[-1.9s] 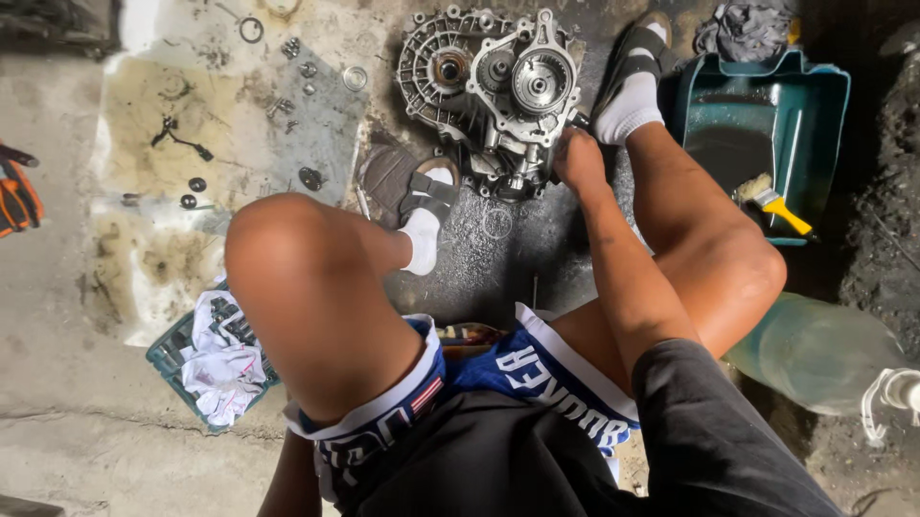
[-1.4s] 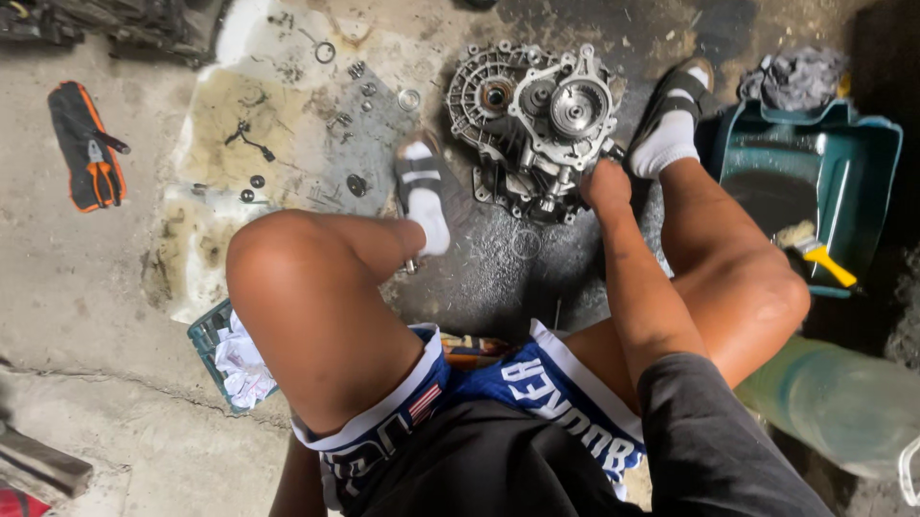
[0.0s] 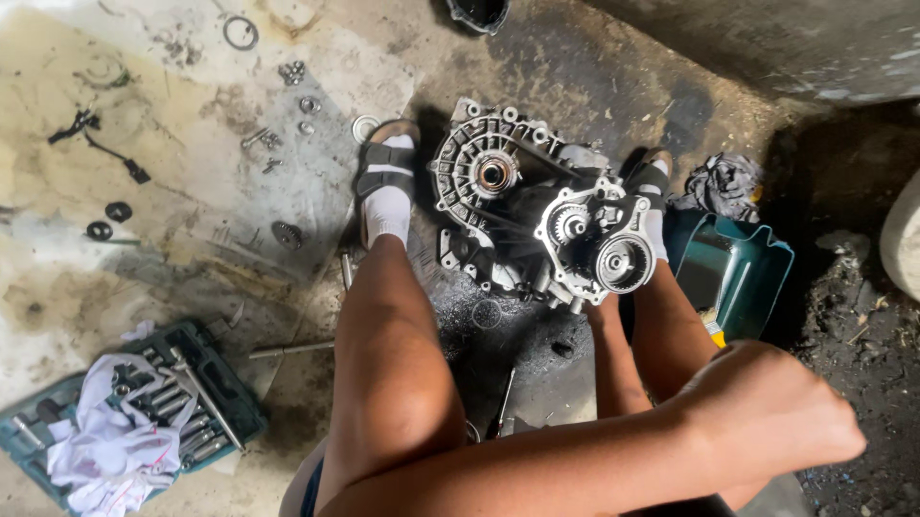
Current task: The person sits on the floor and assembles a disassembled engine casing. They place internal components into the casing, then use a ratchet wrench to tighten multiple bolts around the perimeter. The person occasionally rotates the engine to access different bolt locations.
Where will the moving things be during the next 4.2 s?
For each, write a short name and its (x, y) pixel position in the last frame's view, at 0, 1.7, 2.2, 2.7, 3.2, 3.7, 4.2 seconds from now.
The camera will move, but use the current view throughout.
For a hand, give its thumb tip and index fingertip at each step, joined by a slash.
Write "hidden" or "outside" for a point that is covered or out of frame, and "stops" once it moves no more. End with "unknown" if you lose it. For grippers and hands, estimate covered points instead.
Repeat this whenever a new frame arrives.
right hand: (572, 261)/(582, 240) (573, 251)/(578, 236) (569, 256)/(575, 240) (572, 268)/(581, 250) (578, 275)/(591, 254) (581, 270)/(599, 261) (608, 309)/(596, 307)

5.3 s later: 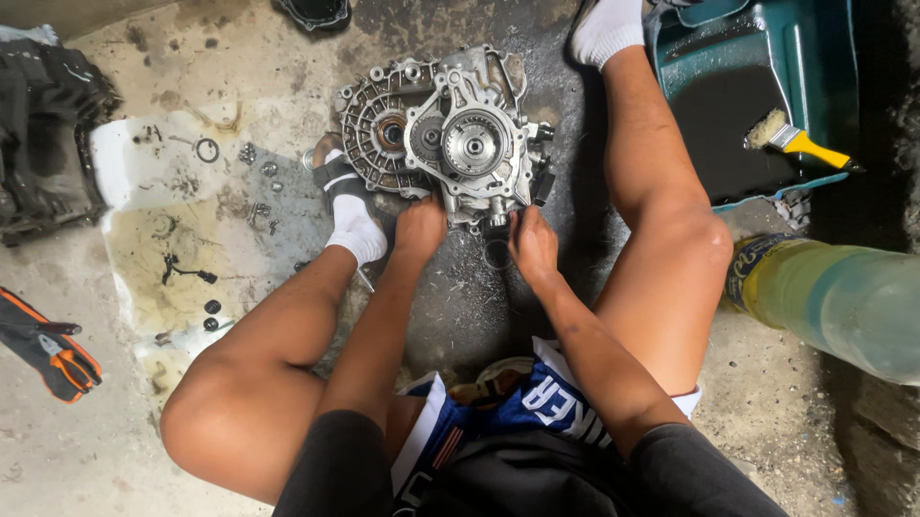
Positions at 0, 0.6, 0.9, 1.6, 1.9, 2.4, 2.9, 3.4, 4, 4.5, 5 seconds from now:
silver engine casing with gears: (443, 139) (443, 139) (443, 139) (443, 139) (443, 139) (443, 139) (444, 147) (433, 178) (428, 180) (433, 178) (438, 172)
left hand: (450, 202)/(442, 187) (450, 199)/(438, 179) (430, 193)/(402, 177) (417, 174)/(404, 171) (419, 169)/(407, 173) (422, 191)/(412, 166) (413, 198)/(399, 206) (389, 237)/(388, 241) (393, 229)/(388, 217) (389, 243)/(384, 247) (401, 246)/(401, 244)
right hand: (507, 201)/(523, 208) (509, 204)/(524, 202) (496, 240)/(503, 237) (446, 272)/(465, 271) (463, 298)/(475, 295) (790, 253)/(759, 247) (525, 59)/(535, 50) (493, 96)/(491, 81) (488, 94)/(490, 84) (488, 93)/(487, 89) (515, 82)/(517, 76)

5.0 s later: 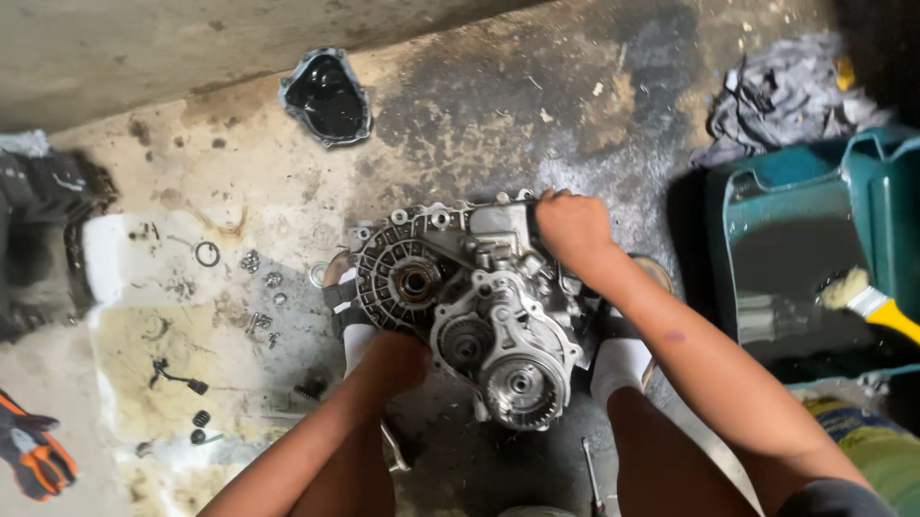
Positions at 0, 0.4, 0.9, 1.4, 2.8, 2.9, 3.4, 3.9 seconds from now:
silver engine casing with gears: (463, 299) (484, 289) (481, 297) (477, 298) (473, 303) (472, 303) (479, 298) (486, 297)
left hand: (416, 367)/(416, 362) (448, 355)/(436, 356) (435, 363)/(434, 355) (438, 361)/(424, 372) (427, 373)/(418, 377) (425, 372)/(418, 376) (434, 364)/(429, 367) (446, 363)/(428, 380)
right hand: (555, 215)/(557, 208) (573, 206)/(579, 202) (575, 211)/(577, 202) (566, 219)/(567, 207) (564, 220)/(561, 207) (567, 221)/(565, 207) (573, 218)/(578, 207) (575, 216)/(581, 200)

